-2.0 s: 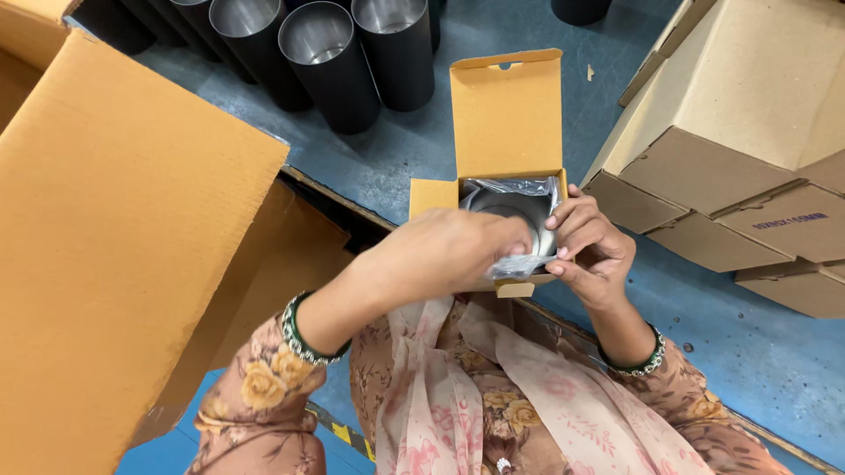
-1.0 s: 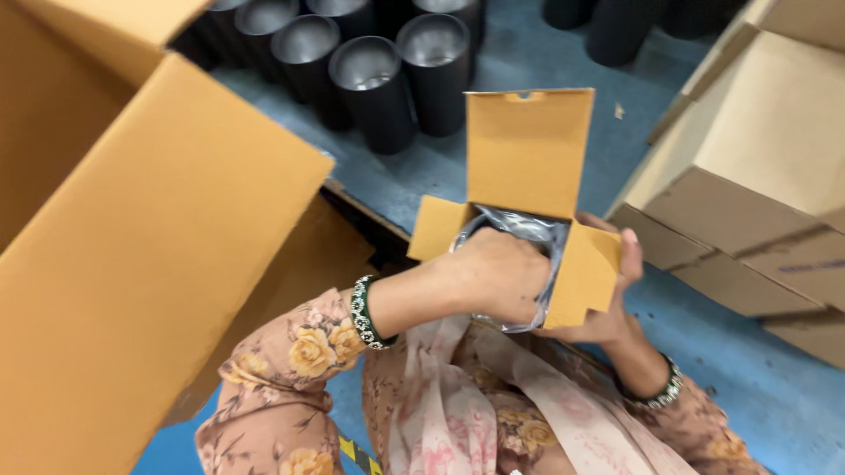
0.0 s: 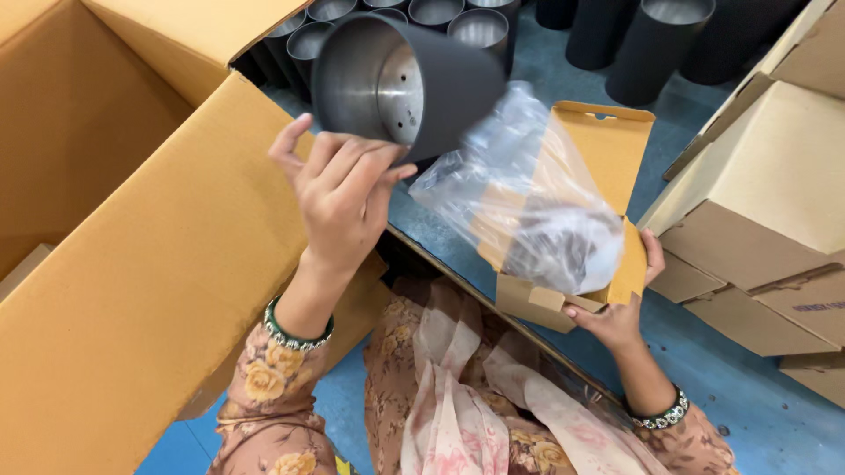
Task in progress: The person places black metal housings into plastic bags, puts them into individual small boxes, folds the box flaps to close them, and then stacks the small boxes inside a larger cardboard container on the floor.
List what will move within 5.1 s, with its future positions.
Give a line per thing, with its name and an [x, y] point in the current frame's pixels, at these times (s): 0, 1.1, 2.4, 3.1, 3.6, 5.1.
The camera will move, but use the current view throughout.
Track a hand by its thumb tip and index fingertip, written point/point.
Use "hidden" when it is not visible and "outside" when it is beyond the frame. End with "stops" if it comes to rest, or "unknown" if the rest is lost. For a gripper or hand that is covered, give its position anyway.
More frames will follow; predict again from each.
black cylindrical metal housing: [403, 92] [454, 123] [455, 134] stops
clear plastic bag: [528, 205] [553, 202] [562, 272] [554, 269] hidden hidden
left hand: [403, 157]/[395, 154] [474, 153]/[476, 94] [521, 280]/[527, 273] [525, 228]/[530, 196] [557, 237]/[548, 201] [539, 307]/[543, 295]
right hand: [563, 308]/[622, 234] [570, 305]/[635, 239] [538, 320]/[624, 255] [552, 317]/[668, 254] [580, 302]/[586, 265] [553, 333]/[585, 313]

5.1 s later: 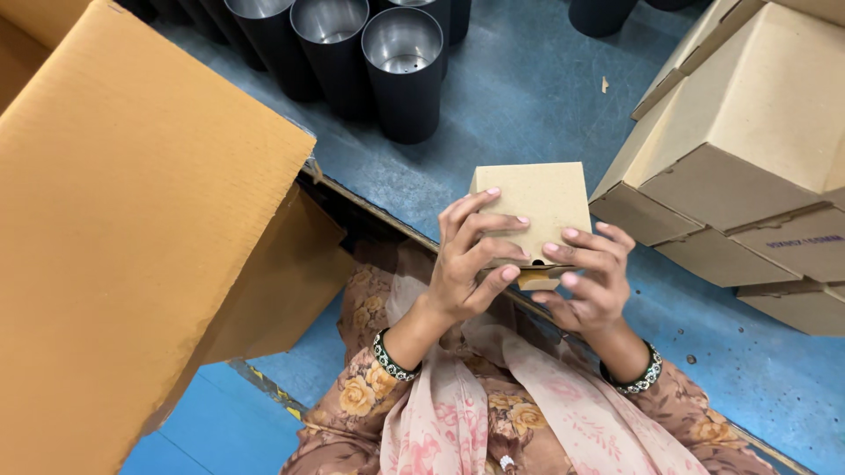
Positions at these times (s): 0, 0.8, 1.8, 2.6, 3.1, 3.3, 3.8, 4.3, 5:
small brown cardboard box: [531, 222] [551, 220] [554, 218] [653, 201] outside outside [770, 92] stops
large open cardboard carton: [119, 224] [119, 224] [119, 224] [119, 224] [119, 224] [119, 224] [119, 224] [119, 224] outside
left hand: [518, 270]/[520, 256] [540, 289]/[526, 259] [542, 269]/[526, 254] [452, 214]/[452, 210] [469, 214]/[469, 209] [469, 215]/[469, 209] [471, 215]/[466, 208] [243, 445]/[206, 423] [101, 343]/[18, 360]
right hand: [532, 295]/[565, 272] [536, 288]/[560, 268] [544, 268]/[568, 259] [612, 287]/[645, 188] [790, 103]/outside [789, 77]/outside [694, 151]/[796, 122] [494, 214]/[502, 215] [187, 297]/[152, 272]

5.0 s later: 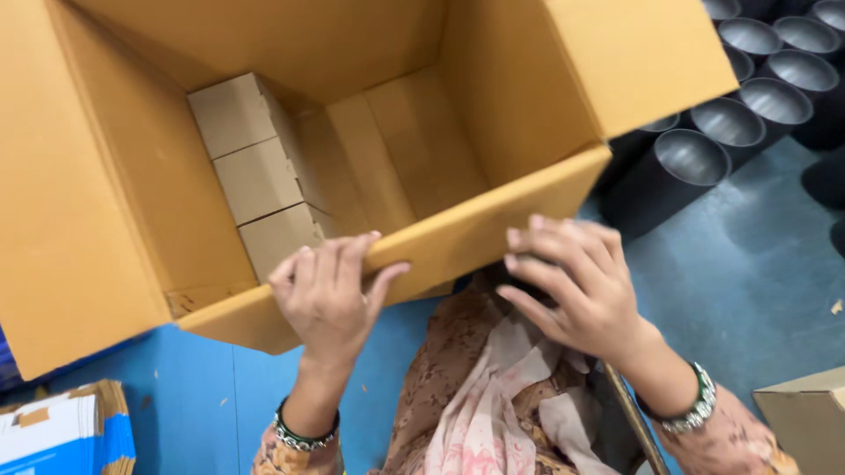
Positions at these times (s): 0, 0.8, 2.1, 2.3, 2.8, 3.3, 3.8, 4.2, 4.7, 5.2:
large open cardboard carton: [337, 158] [362, 144] [363, 112] [378, 107] [486, 159] [509, 151] stops
small brown cardboard box: [235, 116] [251, 116] [308, 81] [337, 53] [462, 147] [742, 401] [837, 411] [844, 411] [824, 403] [789, 425]
left hand: [409, 262]/[366, 235] [266, 114]/[231, 96] [329, 83]/[282, 22] [351, 58]/outside [435, 214]/[395, 88] [628, 430]/[690, 347] [788, 434]/[843, 371] [810, 435]/outside outside [690, 262]/[700, 282]
right hand: [503, 286]/[515, 260] [458, 238]/[477, 197] [449, 221]/[474, 194] [448, 219]/[477, 187] [472, 125]/[477, 105] [708, 295]/[728, 264] [690, 427]/[816, 418] [691, 413]/[808, 454] [683, 407]/[793, 450] [677, 444]/outside

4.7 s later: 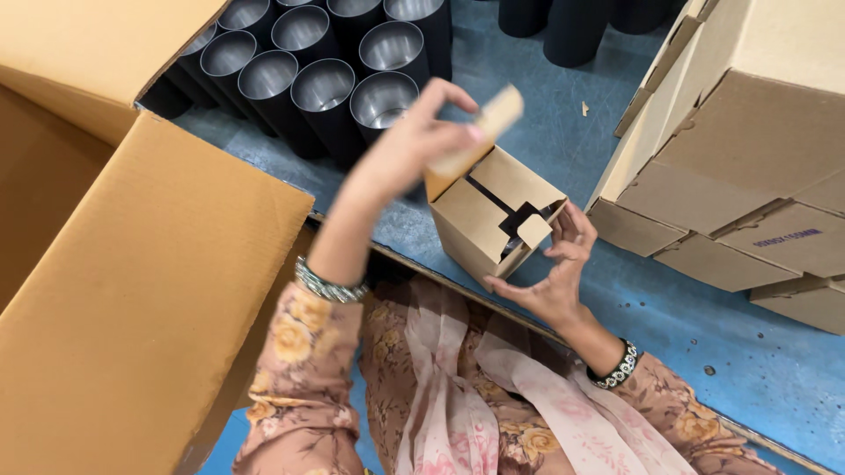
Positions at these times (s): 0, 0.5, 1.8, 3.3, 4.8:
small brown cardboard box: [495, 218] [515, 242] [526, 253] [481, 239] [510, 241]
black cylindrical metal housing: hidden hidden hidden [490, 235] [467, 163]
clear plastic bag: hidden hidden hidden [491, 230] [529, 219]
left hand: [487, 130]/[480, 98] [400, 171]/[419, 178] [498, 305]/[533, 240] [468, 248]/[465, 230] [473, 235]/[460, 223]
right hand: [489, 274]/[552, 244] [501, 306]/[584, 271] [544, 249]/[550, 203] [500, 278]/[494, 218] [500, 281]/[557, 187]

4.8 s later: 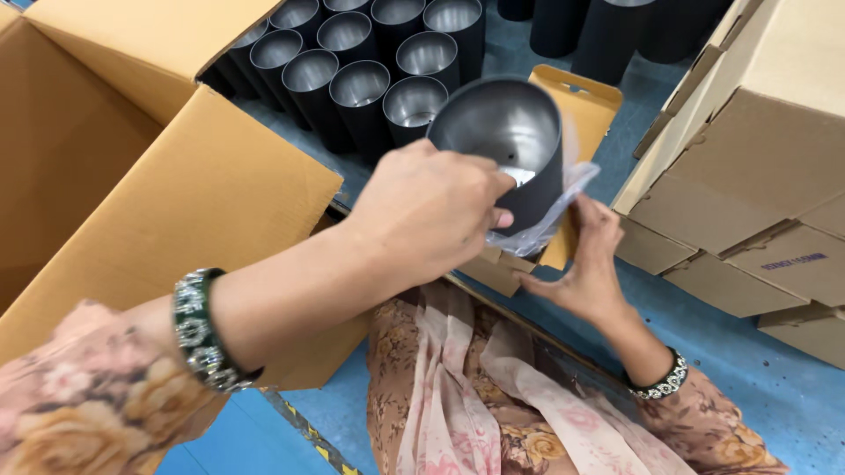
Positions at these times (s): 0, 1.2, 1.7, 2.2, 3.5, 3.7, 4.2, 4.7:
small brown cardboard box: [528, 237] [502, 229] [499, 224] [496, 228] [495, 226] [494, 231] [491, 236] [499, 231]
black cylindrical metal housing: [499, 152] [505, 4] [484, 73] [474, 86] stops
clear plastic bag: [548, 218] [481, 226] [481, 221] [492, 228] [471, 223] [482, 233] [479, 233] hidden
left hand: [500, 217]/[488, 206] [502, 52]/[500, 40] [484, 75]/[481, 51] [511, 307]/[488, 233] [505, 290]/[488, 241] [509, 324]/[491, 296] [487, 287]/[411, 225] [485, 286]/[500, 247]
right hand: [515, 277]/[577, 188] [518, 268]/[506, 254] [516, 265]/[504, 248] [525, 247]/[546, 199] [515, 215]/[531, 173] [518, 217]/[538, 163] [518, 217]/[544, 149] [520, 209]/[533, 180]

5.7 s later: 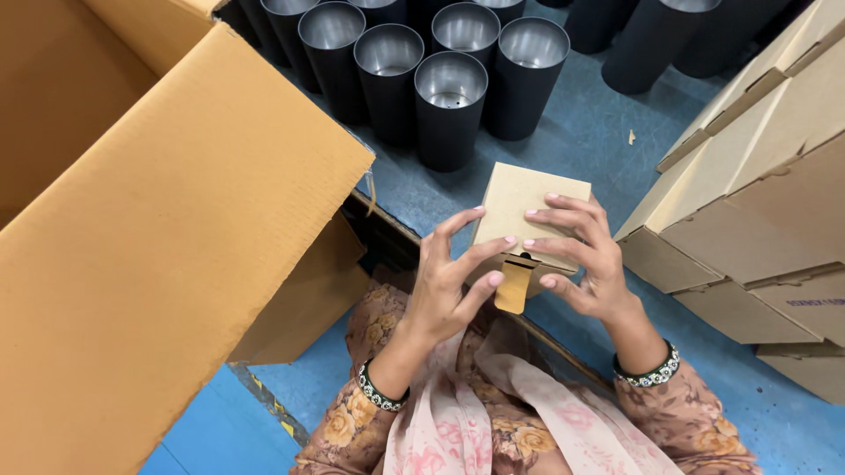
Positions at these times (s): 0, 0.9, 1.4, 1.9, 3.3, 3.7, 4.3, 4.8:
large open cardboard carton: [139, 198] [139, 198] [139, 198] [139, 198] [139, 198] [139, 198] outside outside
left hand: [499, 276]/[507, 242] [521, 262]/[504, 242] [511, 263]/[505, 246] [510, 265]/[506, 252] [433, 325]/[427, 293] [260, 302]/[222, 249] [150, 278]/[108, 274] [146, 284]/[124, 268]
right hand: [539, 281]/[528, 245] [516, 288]/[530, 241] [524, 263]/[533, 245] [529, 272]/[540, 240] unknown

